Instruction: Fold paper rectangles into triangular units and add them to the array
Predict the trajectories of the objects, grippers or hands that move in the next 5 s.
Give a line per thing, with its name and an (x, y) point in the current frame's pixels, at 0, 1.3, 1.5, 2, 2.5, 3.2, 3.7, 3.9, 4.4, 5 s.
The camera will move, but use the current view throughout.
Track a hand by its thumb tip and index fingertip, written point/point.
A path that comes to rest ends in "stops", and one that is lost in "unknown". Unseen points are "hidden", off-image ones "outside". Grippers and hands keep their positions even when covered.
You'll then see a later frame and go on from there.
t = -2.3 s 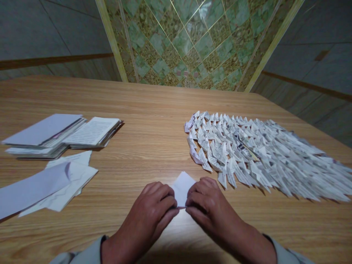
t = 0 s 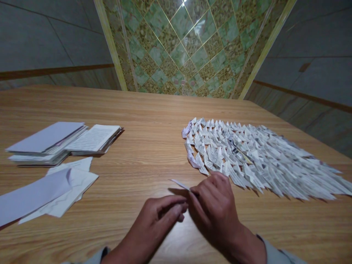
small folded white paper: (183, 186) (176, 196) (176, 198) (178, 199) (177, 199) (178, 198) (182, 200) (182, 200) (178, 198) (178, 199)
left hand: (184, 204)/(186, 215) (169, 211)/(175, 211) (165, 223)/(176, 215) (164, 227)/(178, 221) (167, 222)/(181, 217) (174, 230)/(185, 218) (174, 231)/(185, 220) (173, 231)/(184, 220) (176, 231)/(187, 218) (176, 232)/(186, 220)
right hand: (194, 191)/(192, 199) (178, 208)/(176, 210) (181, 210)/(178, 209) (184, 204)/(188, 205) (182, 206)/(188, 202) (184, 221)/(175, 212) (195, 219)/(190, 202) (197, 201)/(193, 203) (186, 198)/(188, 194) (188, 199)/(187, 196)

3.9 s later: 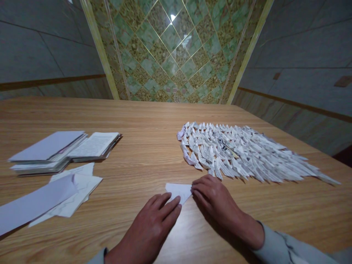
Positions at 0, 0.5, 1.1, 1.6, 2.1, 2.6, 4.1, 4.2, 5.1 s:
small folded white paper: (181, 191) (177, 192) (177, 192) (178, 193) (182, 199) (182, 195) (180, 201) (180, 202) (182, 194)
left hand: (174, 216)/(184, 208) (177, 218)/(186, 207) (177, 219)/(185, 208) (174, 219)/(186, 208) (180, 194)/(182, 190) (179, 197)/(181, 196) (172, 196)/(172, 198) (172, 195)/(173, 199) (177, 192)/(178, 190)
right hand: (194, 191)/(191, 194) (184, 192)/(185, 188) (186, 192)/(185, 190) (184, 194)/(183, 192) (182, 193)/(185, 194) (190, 193)/(189, 197) (186, 199)/(185, 190) (185, 199)/(183, 188) (184, 186)/(187, 192)

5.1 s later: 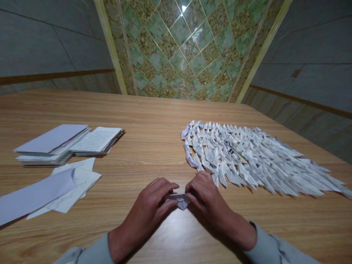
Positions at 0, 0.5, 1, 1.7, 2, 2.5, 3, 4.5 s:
small folded white paper: (181, 200) (177, 196) (178, 195) (176, 195) (177, 195) (177, 191) (177, 187) (180, 186)
left hand: (176, 198)/(178, 195) (172, 202)/(171, 208) (170, 199)/(167, 205) (168, 198)/(170, 201) (172, 204)/(173, 202) (171, 194)/(170, 202) (173, 193)/(172, 200) (163, 182)/(163, 187)
right hand: (184, 192)/(187, 198) (181, 197)/(185, 206) (187, 196)/(192, 200) (181, 200)/(181, 201) (179, 206)/(182, 205) (179, 196)/(184, 200) (177, 194)/(183, 196) (199, 176)/(201, 182)

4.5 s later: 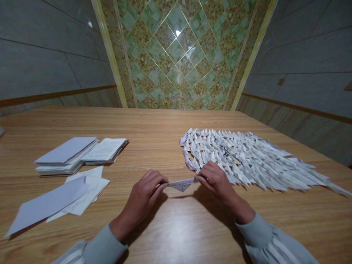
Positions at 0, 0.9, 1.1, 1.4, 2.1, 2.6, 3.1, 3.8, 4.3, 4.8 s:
left hand: (165, 182)/(166, 187) (186, 192)/(187, 191) (186, 197)/(185, 195) (186, 196)/(184, 195) (185, 195)/(183, 194) (186, 195)/(183, 194) (184, 192)/(183, 194) (183, 194)/(184, 189) (184, 191)/(184, 185) (182, 186)/(180, 187)
right hand: (196, 175)/(199, 181) (184, 185)/(182, 189) (183, 186)/(182, 189) (182, 189)/(182, 190) (182, 185)/(182, 187) (184, 183)/(183, 186) (186, 181)/(184, 186) (186, 182)/(184, 187) (185, 182)/(183, 185) (181, 188)/(179, 189)

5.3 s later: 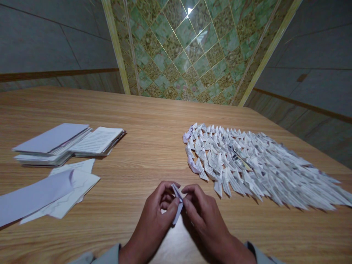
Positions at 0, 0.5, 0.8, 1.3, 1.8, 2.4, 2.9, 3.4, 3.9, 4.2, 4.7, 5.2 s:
small folded white paper: (178, 202) (179, 201) (179, 201) (185, 199) (180, 203) (181, 200) (182, 200) (181, 202) (180, 200) (181, 204) (182, 200) (185, 203)
left hand: (181, 195)/(180, 191) (181, 200)/(181, 201) (182, 197)/(183, 205) (181, 196)/(181, 198) (180, 203)/(181, 209) (182, 204)/(177, 189) (175, 203)/(175, 217) (173, 200)/(175, 207) (167, 198)/(175, 201) (171, 201)/(178, 204) (177, 198)/(176, 187) (177, 203)/(188, 188)
right hand: (184, 199)/(179, 197) (187, 201)/(181, 197) (184, 200)/(180, 204) (190, 195)/(187, 199) (189, 205)/(184, 207) (190, 205)/(185, 204) (190, 207)/(186, 205) (192, 204)/(186, 206) (189, 198)/(186, 197) (185, 198)/(187, 190) (187, 196)/(189, 186) (190, 191)/(190, 182)

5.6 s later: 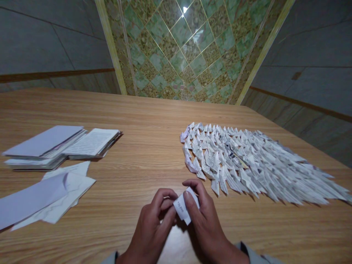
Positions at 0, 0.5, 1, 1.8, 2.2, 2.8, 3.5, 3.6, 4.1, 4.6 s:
small folded white paper: (185, 205) (185, 206) (185, 210) (183, 205) (175, 199) (174, 194) (178, 198) (177, 197) (176, 195) (177, 202)
left hand: (179, 203)/(180, 204) (178, 200)/(183, 205) (184, 203)/(183, 205) (182, 198)/(180, 221) (178, 193)/(175, 197) (171, 195)/(159, 190) (174, 198)/(172, 197) (173, 197)/(171, 196) (171, 190)/(171, 187) (173, 197)/(172, 192)
right hand: (186, 193)/(183, 186) (186, 190)/(184, 193) (183, 192)/(182, 198) (185, 190)/(184, 196) (182, 190)/(182, 198) (182, 191)/(182, 194) (180, 209)/(177, 191) (179, 209)/(179, 187) (187, 200)/(178, 190) (186, 203)/(180, 198)

